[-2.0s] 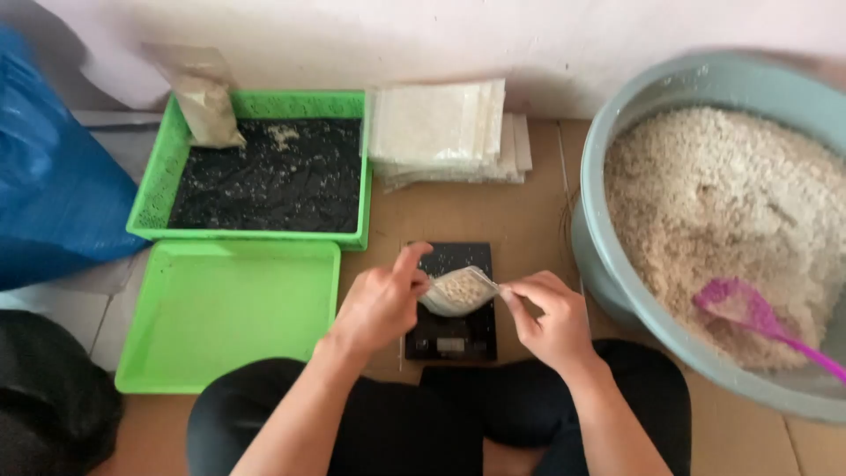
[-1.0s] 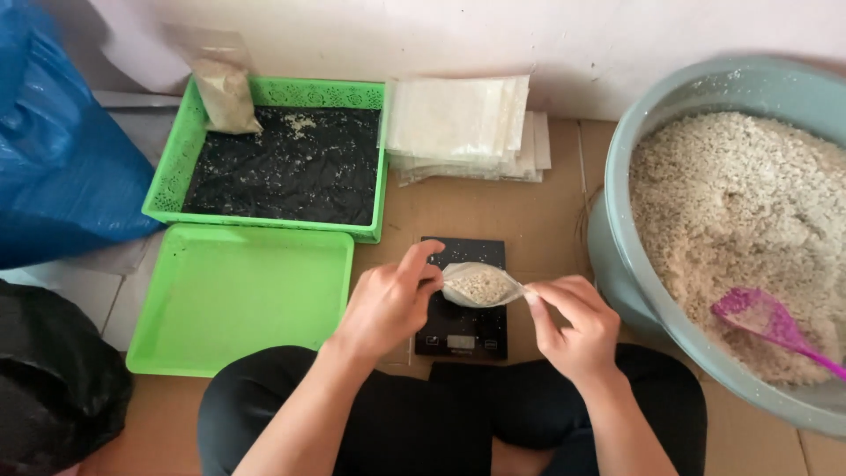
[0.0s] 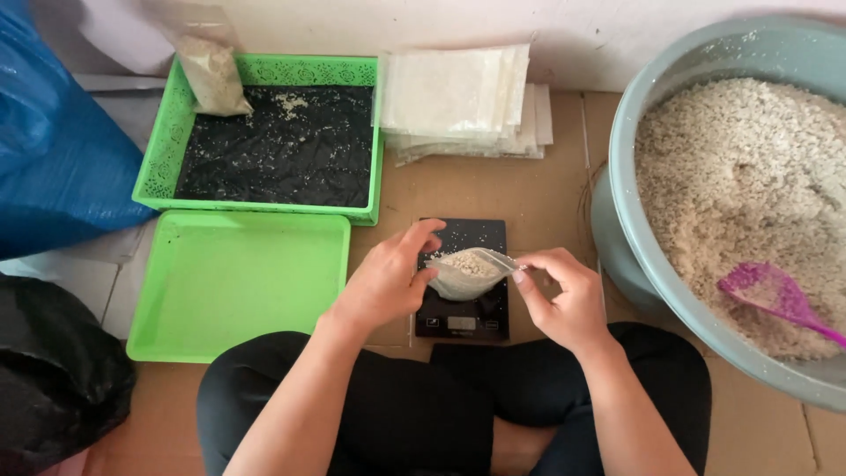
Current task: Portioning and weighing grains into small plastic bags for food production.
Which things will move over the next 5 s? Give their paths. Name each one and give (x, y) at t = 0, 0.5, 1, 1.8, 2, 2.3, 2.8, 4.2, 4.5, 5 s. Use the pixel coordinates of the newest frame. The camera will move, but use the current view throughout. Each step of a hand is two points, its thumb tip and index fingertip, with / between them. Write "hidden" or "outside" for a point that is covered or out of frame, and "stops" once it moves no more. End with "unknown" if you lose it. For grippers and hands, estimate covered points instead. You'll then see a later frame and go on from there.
left hand: (431, 275)/(442, 228) (465, 289)/(469, 217) (468, 281)/(475, 215) (432, 282)/(446, 219) (428, 278)/(443, 217) (430, 276)/(445, 215) (434, 274)/(461, 222) (451, 279)/(470, 225) (450, 279)/(469, 233) (459, 280)/(473, 254)
right hand: (517, 270)/(516, 266) (488, 285)/(494, 247) (494, 279)/(501, 239) (499, 278)/(512, 230) (499, 275)/(516, 229) (497, 273)/(514, 233) (504, 272)/(520, 232) (495, 283)/(508, 232) stops

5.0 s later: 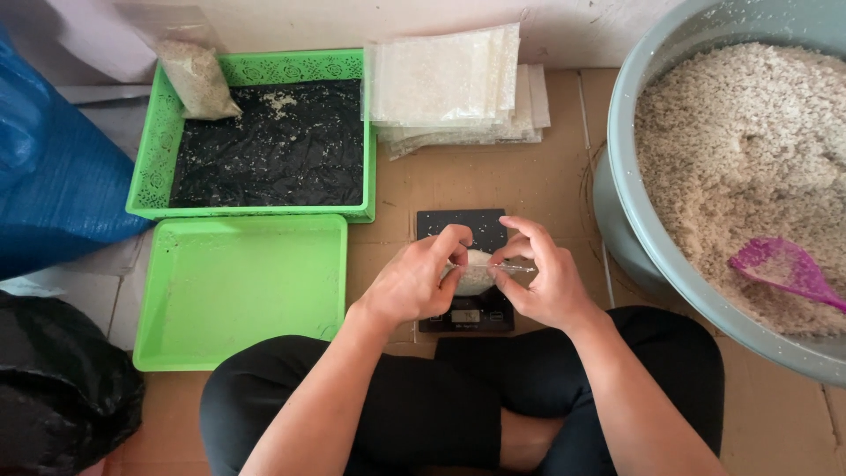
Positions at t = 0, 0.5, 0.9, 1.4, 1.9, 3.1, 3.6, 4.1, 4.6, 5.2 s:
left hand: (457, 272)/(469, 244) (465, 275)/(479, 230) (465, 281)/(474, 237) (465, 279)/(477, 228) (462, 279)/(475, 222) (463, 278)/(475, 224) (463, 278)/(478, 226) (471, 275)/(483, 225) (470, 273)/(479, 228) (435, 266)/(450, 238)
right hand: (495, 272)/(500, 220) (492, 274)/(499, 218) (483, 278)/(492, 221) (494, 281)/(499, 228) (513, 274)/(521, 236) (499, 276)/(503, 239) (492, 277)/(499, 243) (505, 281)/(511, 235) (504, 270)/(513, 242) (515, 263)/(526, 241)

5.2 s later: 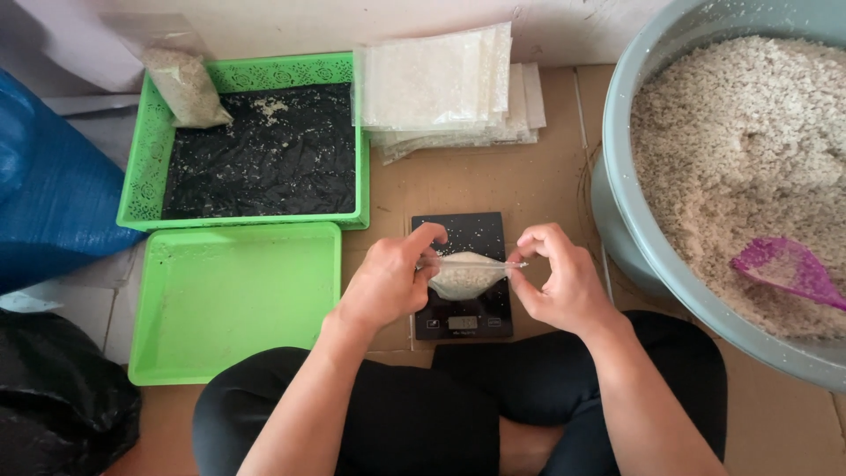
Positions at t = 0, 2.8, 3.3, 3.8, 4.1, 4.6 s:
small clear zip bag of grains: (465, 275) (176, 120) stops
small clear zip bag: hidden hidden (431, 89) (421, 80) (404, 49) (498, 280)
left hand: (429, 273)/(443, 245) (231, 118)/(177, 86) (406, 138)/(374, 82) (356, 79)/(348, 72) (368, 48)/(348, 18) (475, 281)/(486, 259)

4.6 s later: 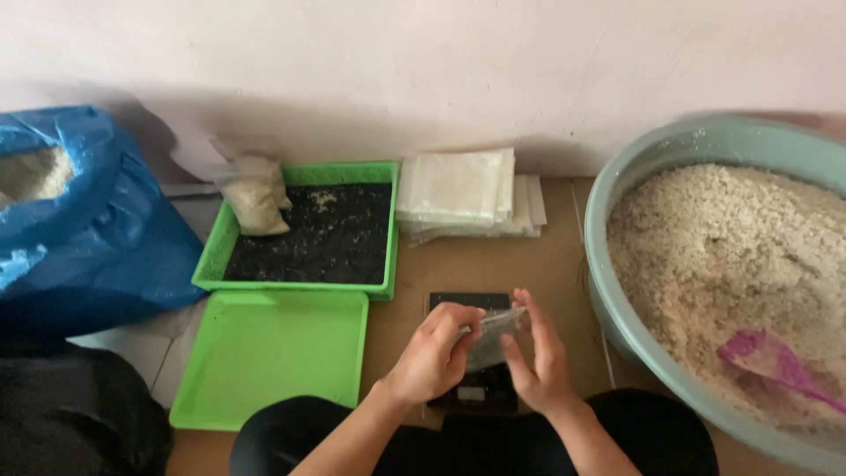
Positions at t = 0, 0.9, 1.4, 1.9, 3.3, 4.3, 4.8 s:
small clear zip bag: (493, 336) (471, 324) (461, 327) (473, 330) (465, 322) (714, 297) (721, 289)
pink plastic scoop: (772, 361) (772, 361) (772, 361) (772, 361) (772, 361) (778, 363) (821, 389)
left hand: (473, 334)/(481, 315) (498, 348)/(432, 293) (494, 345)/(416, 289) (509, 363)/(429, 288) (495, 361)/(454, 275) (711, 346)/(710, 250) (724, 341)/(715, 243)
right hand: (507, 339)/(524, 294) (509, 355)/(503, 304) (537, 351)/(513, 298) (533, 350)/(508, 299) (478, 389)/(499, 312) (827, 392)/(833, 415) outside

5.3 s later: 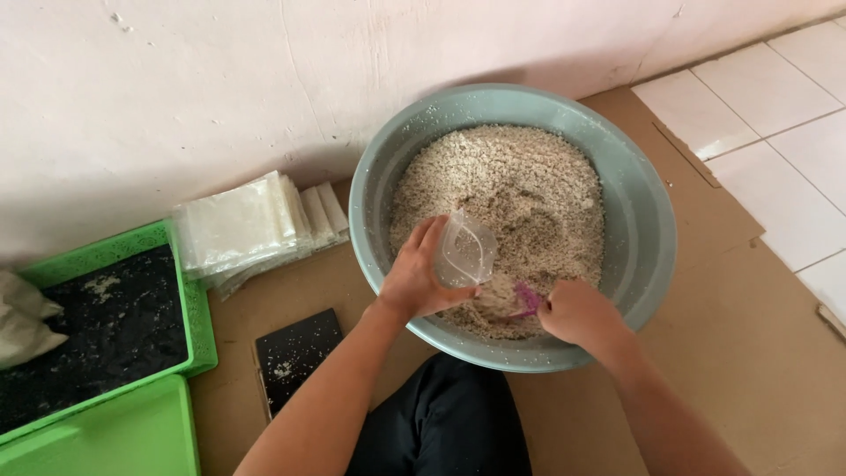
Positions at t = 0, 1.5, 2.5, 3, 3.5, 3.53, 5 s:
pink plastic scoop: (526, 301) (521, 224) (515, 283) (549, 227) (513, 225) stops
left hand: (474, 299)/(446, 217) (477, 292)/(429, 211) (476, 291)/(436, 211) (477, 290)/(418, 200) stops
right hand: (544, 307)/(563, 331) (555, 254)/(566, 273) (533, 301)/(545, 315) (587, 262)/(582, 253) (552, 257)/(556, 268) (562, 257)/(567, 269) (555, 255)/(551, 240)

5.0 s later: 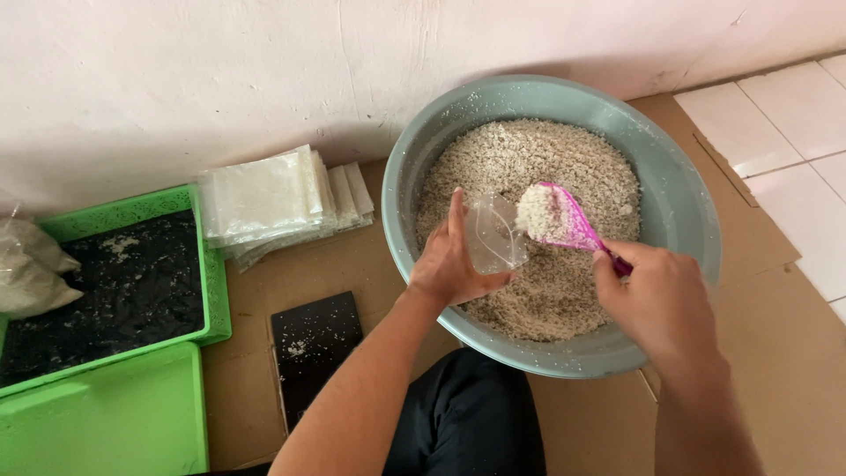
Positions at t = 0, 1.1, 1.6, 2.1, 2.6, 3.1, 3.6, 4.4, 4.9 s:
pink plastic scoop: (564, 221) (546, 291) (556, 270) (557, 223) (576, 226) (554, 249) (580, 227) (545, 225) (551, 253)
right hand: (606, 259)/(599, 243) (574, 303)/(588, 329) (587, 295)/(588, 304) (597, 263)/(592, 246) (612, 260)/(624, 292) (572, 259)/(579, 274) (618, 261)/(615, 255) (583, 257)/(591, 281) (571, 259)/(582, 284)

